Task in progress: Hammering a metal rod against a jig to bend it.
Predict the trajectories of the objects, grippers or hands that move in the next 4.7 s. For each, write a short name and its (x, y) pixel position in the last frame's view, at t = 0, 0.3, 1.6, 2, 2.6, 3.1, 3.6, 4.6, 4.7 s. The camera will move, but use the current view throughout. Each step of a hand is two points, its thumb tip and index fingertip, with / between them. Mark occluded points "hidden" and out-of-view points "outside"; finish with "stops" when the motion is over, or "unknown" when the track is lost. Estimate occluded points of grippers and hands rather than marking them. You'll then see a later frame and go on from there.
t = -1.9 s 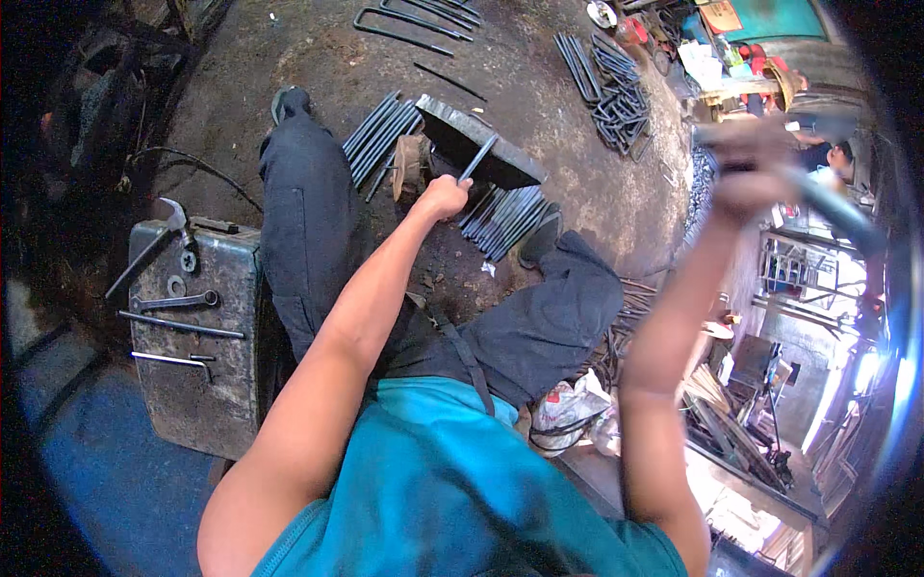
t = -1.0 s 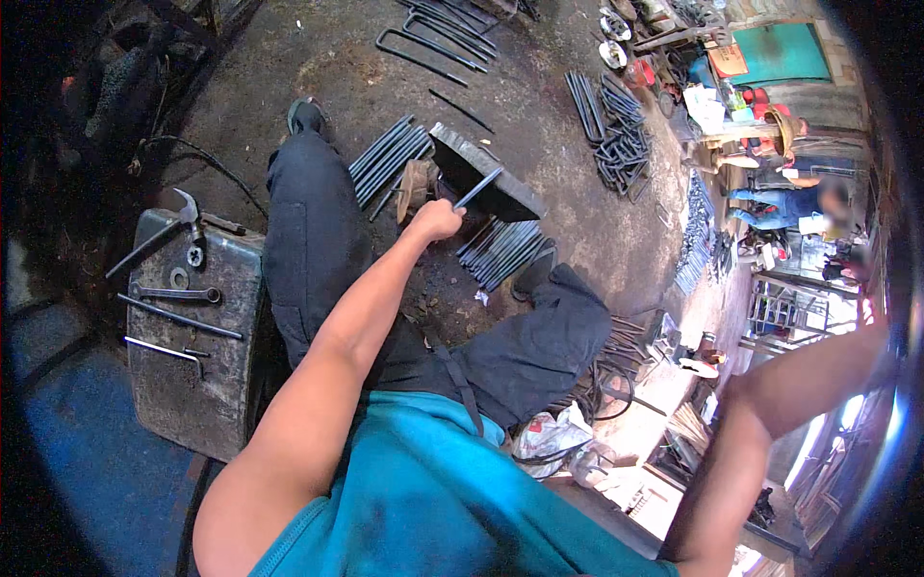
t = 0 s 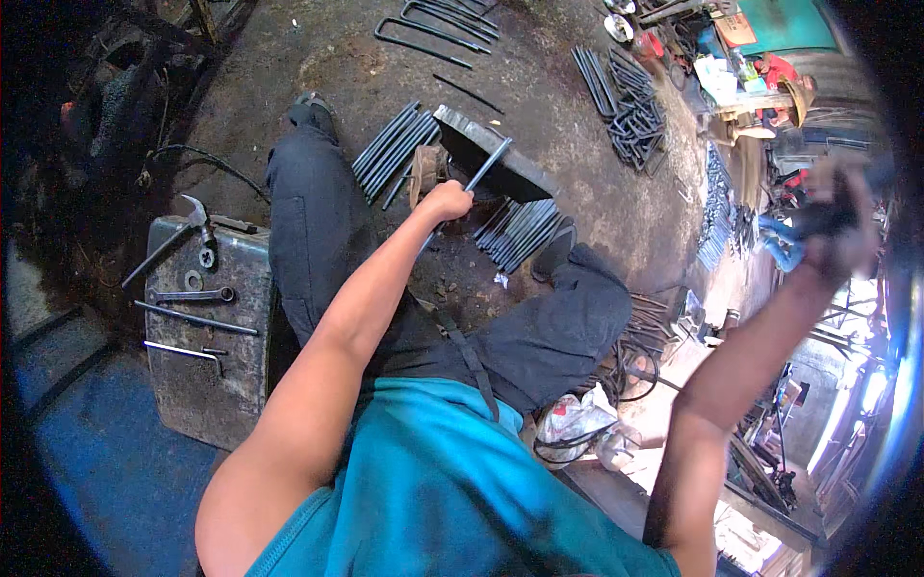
straight steel rod: (475, 180) (481, 184) (525, 161) (561, 165) (591, 196) (565, 180) (504, 157) (468, 174) (466, 174)
ball-peen hammer with metal handle: (845, 202) (820, 182) (524, 187) (517, 182) (529, 182) (532, 189) (535, 180) (524, 176) (523, 175)
left hand: (472, 194)/(462, 196) (477, 199)/(465, 202) (513, 173)/(492, 211) (549, 187)/(527, 213) (582, 220)/(556, 228) (560, 193)/(548, 203) (498, 163)/(492, 179) (475, 186)/(453, 174) (474, 186)/(453, 174)
right hand: (837, 161)/(826, 145) (841, 203)/(810, 151) (511, 218)/(516, 225) (506, 213)/(507, 217) (520, 211)/(516, 217) (512, 209)/(508, 219) (515, 197)/(518, 204) (490, 199)/(510, 203) (492, 196)/(508, 201)

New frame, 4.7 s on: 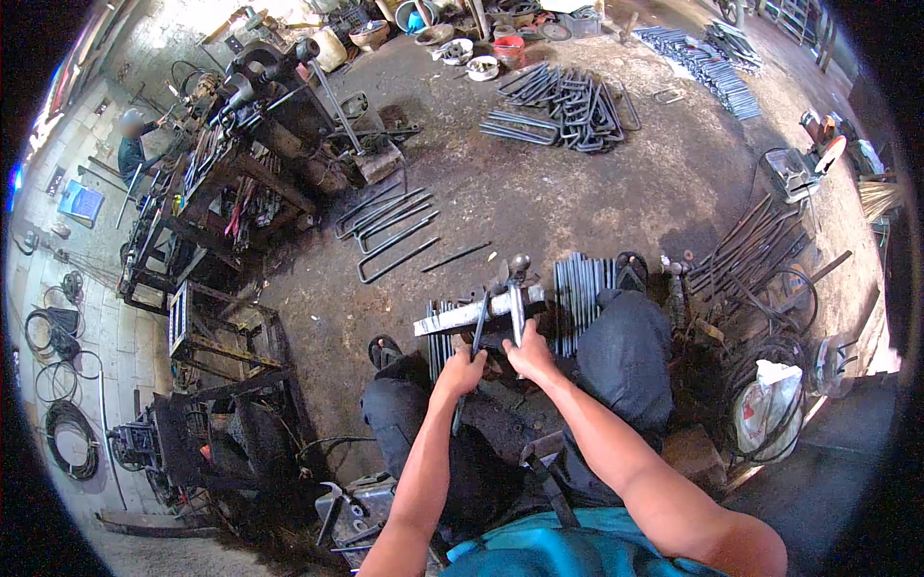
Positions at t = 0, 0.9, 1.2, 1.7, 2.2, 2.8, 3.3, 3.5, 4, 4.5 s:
ball-peen hammer with metal handle: (515, 300) (518, 294) (522, 313) (524, 312) (513, 323) stops
left hand: (484, 351)/(470, 351) (486, 359)/(474, 358) (491, 363)/(489, 375) (491, 361)/(485, 371) (493, 360)/(486, 368) (493, 361)/(486, 367) (496, 355)/(494, 364) (495, 356)/(494, 364) stops
right hand: (506, 341)/(527, 327) (515, 337)/(523, 332) (527, 354)/(535, 351) (520, 338)/(531, 339) (515, 347)/(522, 346) (511, 341)/(519, 346) stops

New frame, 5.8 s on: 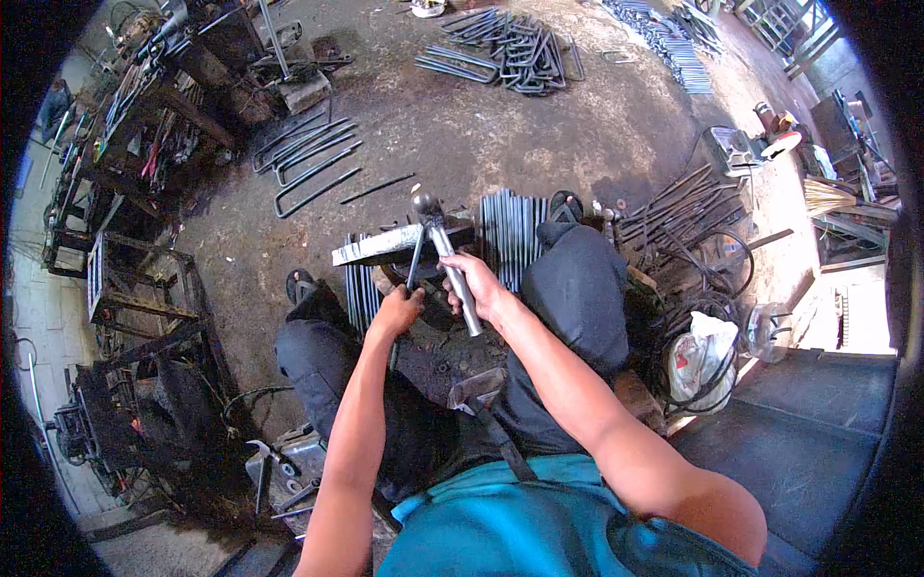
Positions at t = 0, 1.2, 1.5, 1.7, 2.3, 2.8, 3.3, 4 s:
ball-peen hammer with metal handle: (440, 242) (450, 154) (443, 189) (464, 236) outside (457, 221) (283, 17) (468, 178)
right hand: (446, 258)/(444, 270) (432, 209)/(454, 205) (425, 239)/(438, 230) (455, 268)/(470, 265) (390, 21)/(377, 1) (471, 259)/(478, 241) (310, 66)/(306, 67) (468, 225)/(479, 216)

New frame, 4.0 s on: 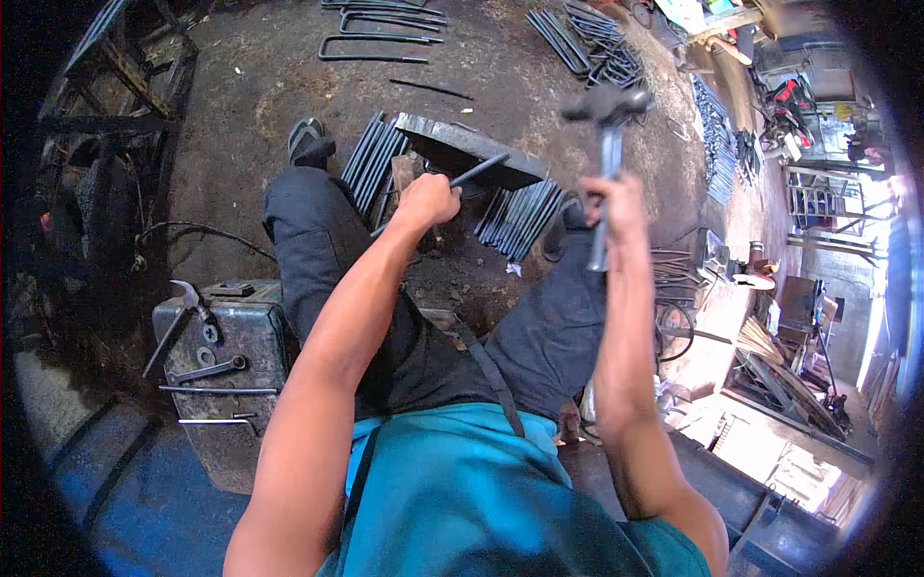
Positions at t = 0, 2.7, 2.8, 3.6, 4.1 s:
straight steel rod: (461, 179) (442, 176) (445, 173) (576, 168) (598, 185)
ball-peen hammer with metal handle: (611, 147) (553, 138) (550, 146) (523, 175) (524, 178)
left hand: (458, 190)/(439, 194) (441, 192)/(422, 197) (446, 189)/(426, 193) (573, 211)/(544, 211) (599, 218)/(570, 218)
right hand: (585, 180)/(594, 179) (554, 171)/(563, 165) (548, 180)/(557, 172) (512, 193)/(512, 198) (512, 194)/(511, 199)

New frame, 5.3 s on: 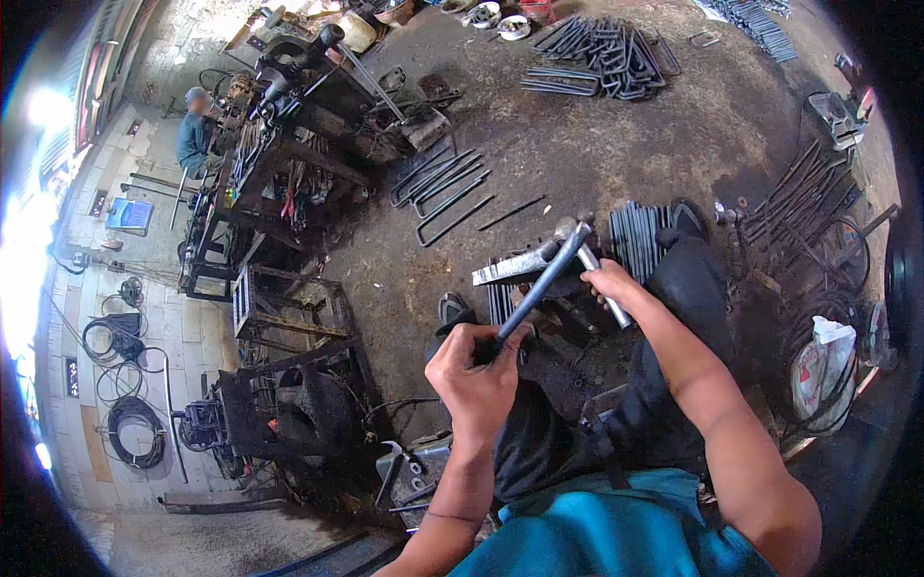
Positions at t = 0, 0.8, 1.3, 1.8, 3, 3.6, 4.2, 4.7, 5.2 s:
straight steel rod: (520, 314) (521, 305) (532, 301) (552, 303) (562, 291) (563, 286) stops
ball-peen hammer with metal handle: (589, 260) (587, 257) (586, 258) (588, 253) (560, 174) (590, 237) (552, 109) (568, 142) (583, 242)
left hand: (520, 324)/(495, 336) (517, 320)/(503, 319) (538, 302)/(525, 304) (555, 306)/(551, 317) (558, 301)/(560, 310) stops
right hand: (584, 277)/(591, 280) (584, 276)/(592, 279) (586, 273)/(590, 276) (582, 273)/(592, 270) (575, 210)/(574, 191) (605, 248)/(604, 235) (534, 176)/(538, 170) (585, 193)/(586, 177) (598, 249)/(599, 240)

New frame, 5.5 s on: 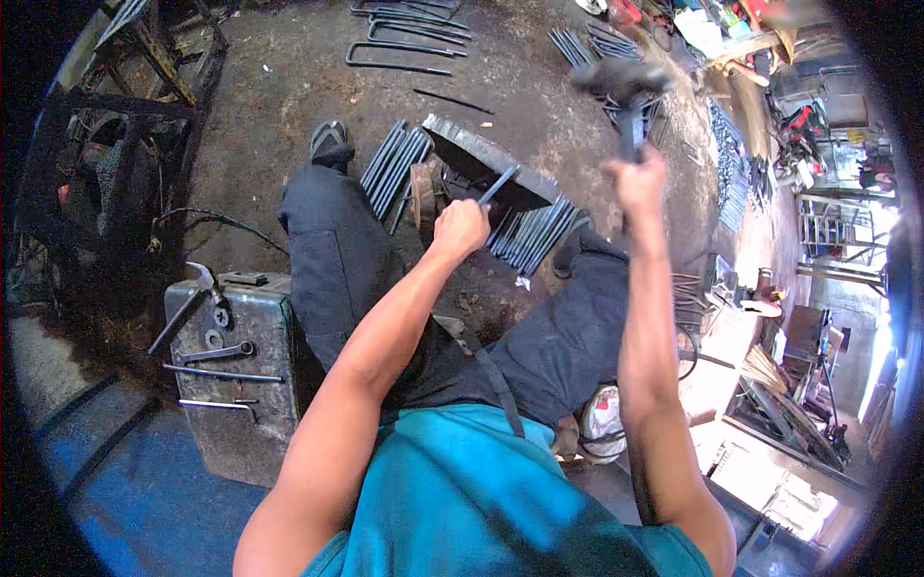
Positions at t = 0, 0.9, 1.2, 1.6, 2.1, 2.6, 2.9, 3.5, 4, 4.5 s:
straight steel rod: (488, 195) (492, 194) (495, 196) (478, 200) (538, 210) (592, 218) (604, 212) (605, 215) (589, 226) (560, 217)
ball-peen hammer with metal handle: (631, 127) (698, 131) (720, 146) (565, 213) (529, 196) (513, 170) (531, 171) (505, 187) stops
left hand: (487, 206)/(471, 217) (489, 205)/(474, 212) (490, 210)/(477, 216) (479, 211)/(461, 218) (545, 222)/(526, 229) (600, 230)/(587, 235) (603, 219)/(592, 231) (598, 210)/(592, 241) (587, 203)/(582, 237) (556, 196)/(560, 231)
right hand: (615, 161)/(621, 152) (664, 161)/(670, 156) (646, 146)/(654, 142) (543, 237)/(545, 239) (504, 211)/(507, 216) (491, 185)/(496, 188) (515, 178)/(502, 185) (486, 221)/(502, 220) (487, 221)/(488, 226) (489, 225)/(507, 221)

